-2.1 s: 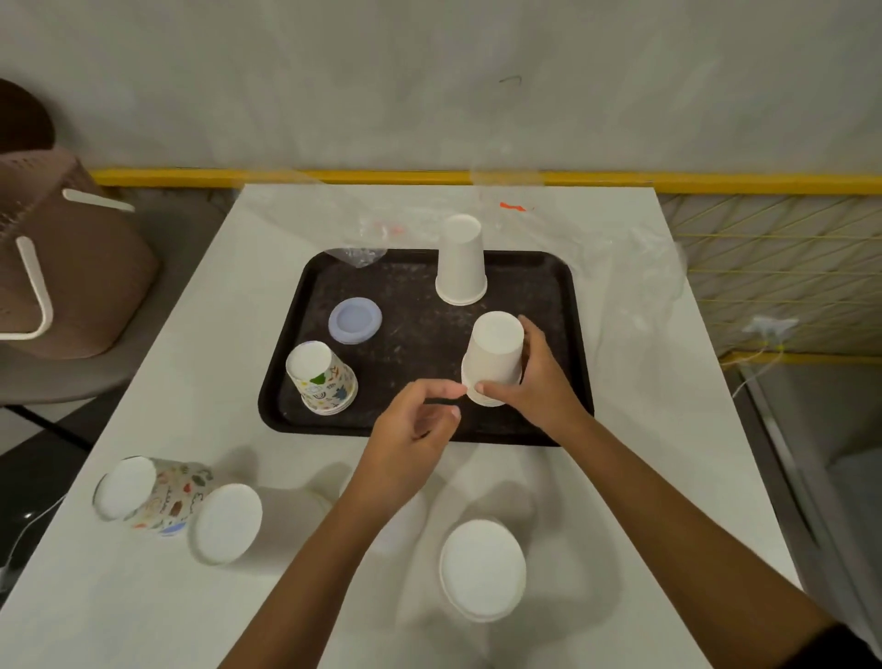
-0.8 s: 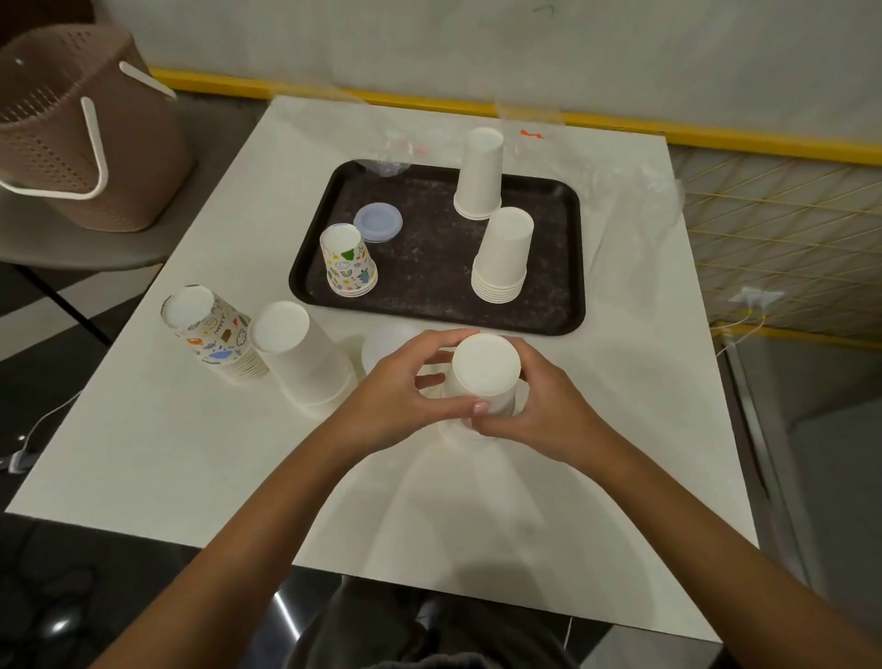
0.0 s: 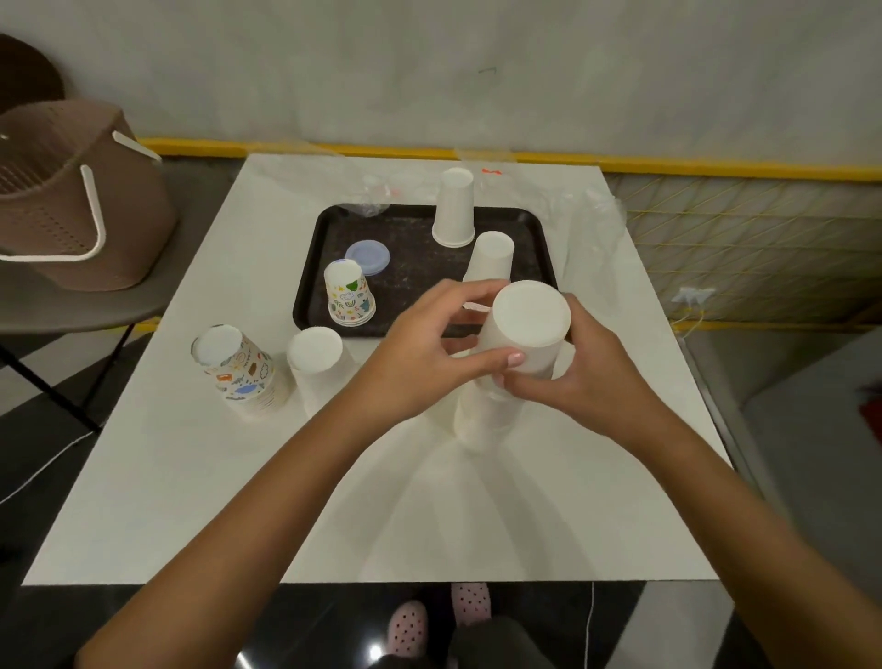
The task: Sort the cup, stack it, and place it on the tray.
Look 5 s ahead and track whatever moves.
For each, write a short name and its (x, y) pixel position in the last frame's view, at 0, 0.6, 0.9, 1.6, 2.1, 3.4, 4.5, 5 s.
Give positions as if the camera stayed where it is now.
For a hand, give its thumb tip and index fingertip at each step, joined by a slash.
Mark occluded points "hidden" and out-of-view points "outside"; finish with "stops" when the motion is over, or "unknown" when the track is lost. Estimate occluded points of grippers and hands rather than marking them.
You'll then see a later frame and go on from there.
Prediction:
white paper cup: (522, 338) (520, 206) (499, 208) (496, 255) (496, 255) (496, 255) (496, 255) hidden
white paper cup: (487, 411) (487, 411) (487, 411) (487, 411) (493, 385) (526, 320) (508, 209) (500, 246)
left hand: (521, 353)/(518, 280) (528, 215)/(513, 148) (502, 215)/(487, 170) (480, 267)/(482, 254) (496, 387)/(485, 340) (531, 314)/(529, 262) (488, 214)/(472, 188) (477, 260)/(469, 239)
right hand: (494, 376)/(519, 296) (490, 232)/(515, 172) (475, 230)/(493, 181) (515, 293)/(527, 263) (522, 408)/(517, 348) (502, 363)/(519, 274) (483, 245)/(502, 201) (499, 300)/(521, 264)

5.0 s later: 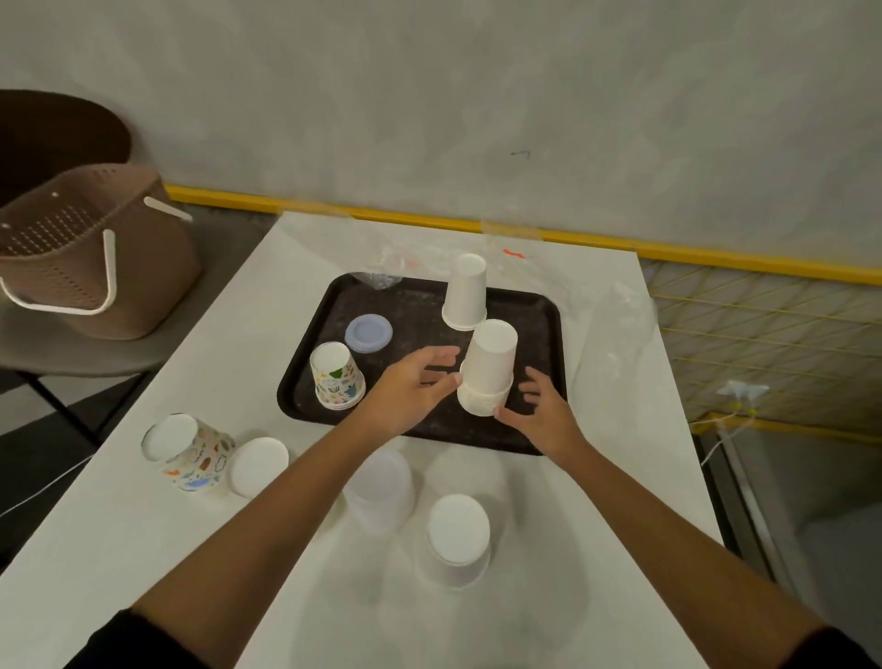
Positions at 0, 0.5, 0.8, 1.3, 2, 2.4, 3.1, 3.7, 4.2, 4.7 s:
white paper cup: (458, 538) (458, 538) (455, 531) (454, 535) (487, 465) (514, 299) (493, 349) (479, 378) stops
left hand: (460, 374)/(458, 345) (450, 496)/(455, 453) (451, 564)/(453, 481) (450, 561)/(454, 482) (498, 462)/(502, 384) (524, 296)/(514, 240) (485, 349)/(477, 319) (468, 420)/(475, 396) (457, 555)/(460, 492) (456, 564)/(460, 486)
right hand: (491, 408)/(524, 366) (507, 526)/(505, 469) (441, 587)/(463, 496) (425, 568)/(457, 495) (459, 492)/(487, 398) (484, 328)/(512, 256) (472, 372)/(495, 323) (504, 466)/(514, 402) (464, 593)/(474, 508) (426, 581)/(450, 496)

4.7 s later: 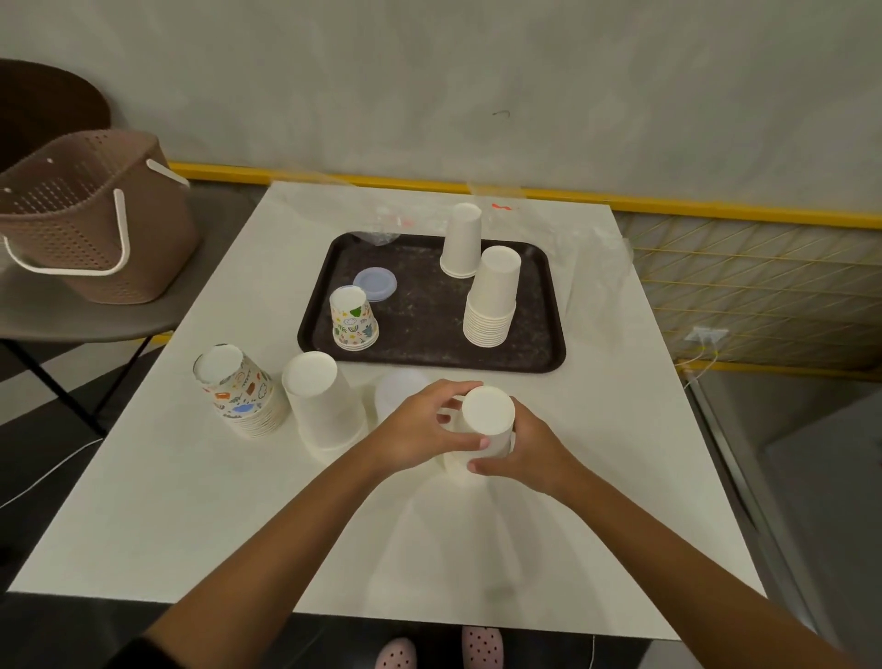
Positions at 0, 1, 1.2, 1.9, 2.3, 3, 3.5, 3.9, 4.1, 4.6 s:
white paper cup: (482, 426) (524, 280) (524, 233) (503, 269) stops
white paper cup: hidden (483, 430) (483, 430) (483, 430) (483, 430) (483, 428) (489, 423) (514, 376) (526, 329) (523, 230)
left hand: (491, 439)/(485, 383) (533, 297)/(527, 227) (529, 252)/(517, 188) (494, 264)/(478, 235) (478, 339)/(479, 315) (491, 440)/(485, 382) (496, 435)/(488, 376) (525, 385)/(525, 317) (533, 335)/(528, 267) (531, 245)/(515, 187)
right hand: (463, 464)/(475, 399) (494, 319)/(514, 246) (494, 268)/(516, 204) (489, 302)/(508, 268) (516, 345)/(521, 321) (468, 468)/(483, 401) (470, 459)/(488, 392) (491, 422)/(504, 336) (501, 379)/(518, 292) (500, 266)/(522, 202)

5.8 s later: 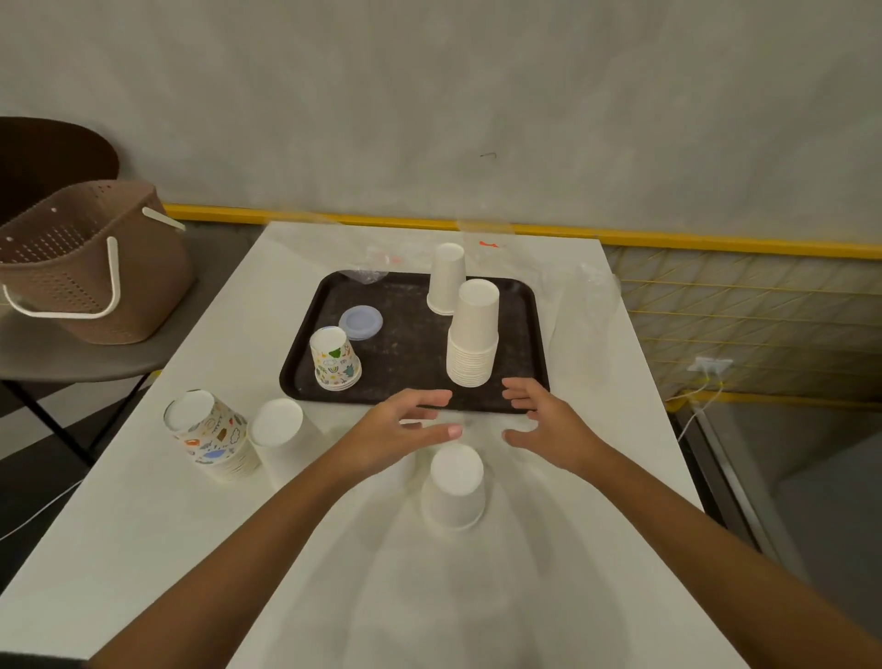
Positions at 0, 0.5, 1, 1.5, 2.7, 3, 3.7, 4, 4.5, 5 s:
white paper cup: (455, 484) (454, 482) (463, 471) (482, 379) (476, 307) (474, 310) (474, 310) (474, 310) (474, 310) hidden
white paper cup: hidden hidden hidden (456, 489) (456, 489) (456, 489) (453, 490) (456, 487) (467, 457) (489, 312)
left hand: (459, 427)/(458, 390) (456, 496)/(456, 431) (466, 482)/(463, 420) (486, 391)/(480, 322) (460, 307)/(449, 288) (451, 347)/(447, 322) (454, 502)/(459, 442) (459, 499)/(463, 444) (474, 456)/(479, 401) (492, 319)/(484, 262)
right hand: (497, 435)/(500, 381) (438, 520)/(454, 451) (438, 504)/(459, 434) (458, 413)/(476, 339) (467, 331)/(490, 287) (481, 368)/(496, 319) (471, 530)/(470, 462) (440, 525)/(454, 458) (450, 495)/(461, 422) (470, 352)/(480, 276)

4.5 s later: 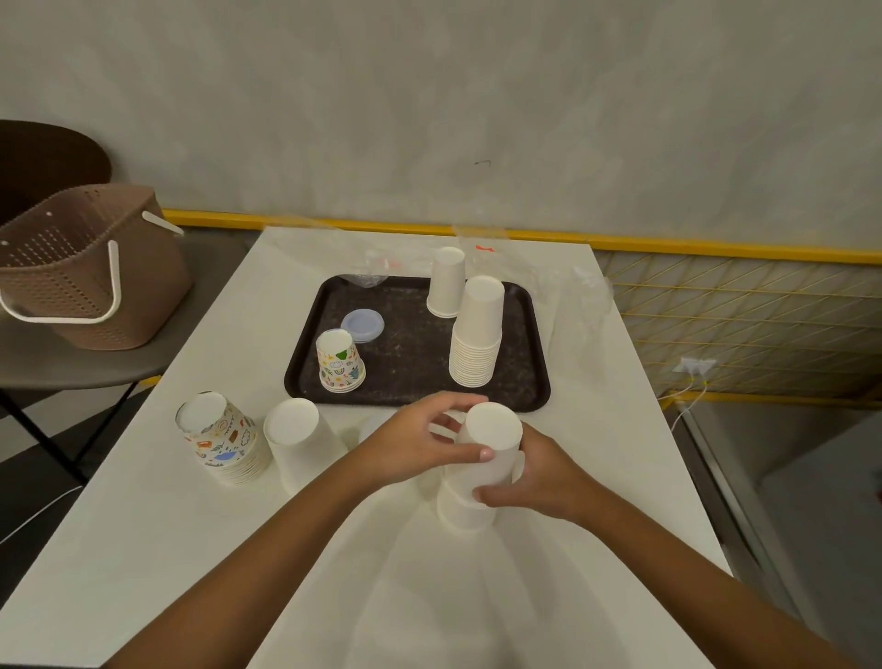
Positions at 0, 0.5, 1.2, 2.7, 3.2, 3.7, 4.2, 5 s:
white paper cup: (484, 450) (506, 309) (488, 287) (485, 299) (485, 299) (485, 299) (485, 299) hidden
white paper cup: (466, 510) (466, 510) (466, 510) (473, 483) (482, 467) (506, 324) (494, 255) (490, 302)
left hand: (491, 449)/(492, 396) (506, 316)/(498, 263) (484, 295)/(471, 272) (477, 496)/(474, 439) (493, 467)/(487, 412) (511, 328)/(501, 268) (491, 261)/(476, 227) (473, 411)/(471, 392)
right hand: (466, 489)/(474, 418) (483, 349)/(492, 277) (467, 324)/(481, 277) (456, 519)/(470, 456) (464, 492)/(477, 428) (482, 358)/(495, 289) (470, 289)/(492, 242) (511, 420)/(513, 376)

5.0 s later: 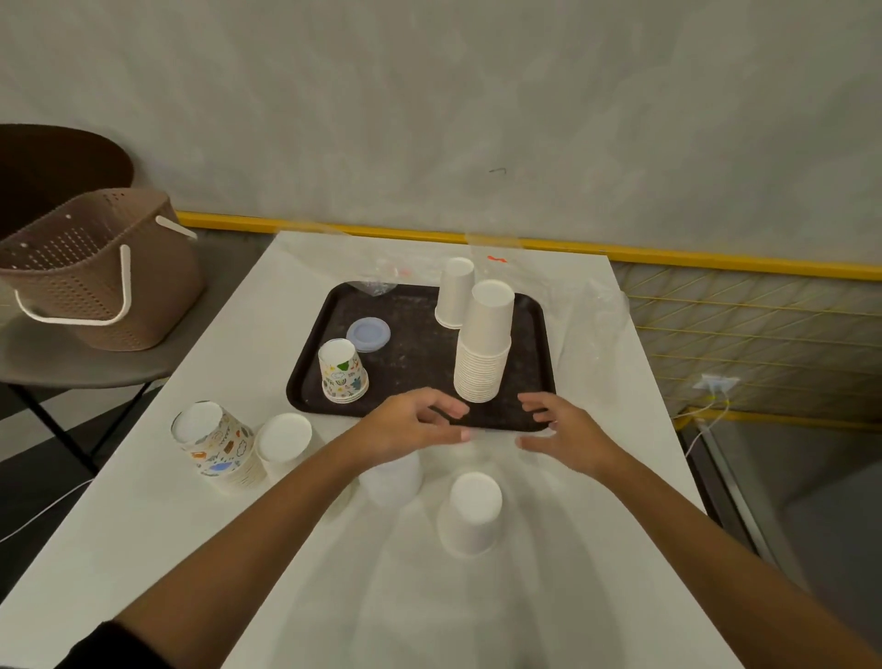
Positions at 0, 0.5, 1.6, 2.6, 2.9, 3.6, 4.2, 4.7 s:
white paper cup: (471, 512) (472, 511) (511, 270) (491, 317) stops
white paper cup: hidden hidden (477, 500) (477, 500) (477, 500) (486, 465) (511, 239) (498, 267)
left hand: (471, 433)/(471, 413) (472, 519)/(476, 460) (511, 280)/(506, 224) (462, 405)/(454, 363) (474, 476)/(467, 415) (493, 469)/(491, 411) (522, 241)/(513, 179) (508, 261)/(490, 225)
right hand: (513, 442)/(517, 395) (460, 545)/(474, 477) (488, 304)/(509, 236) (503, 413)/(510, 382) (508, 504)/(509, 458) (470, 491)/(480, 426) (488, 274)/(502, 205) (479, 293)/(490, 244)

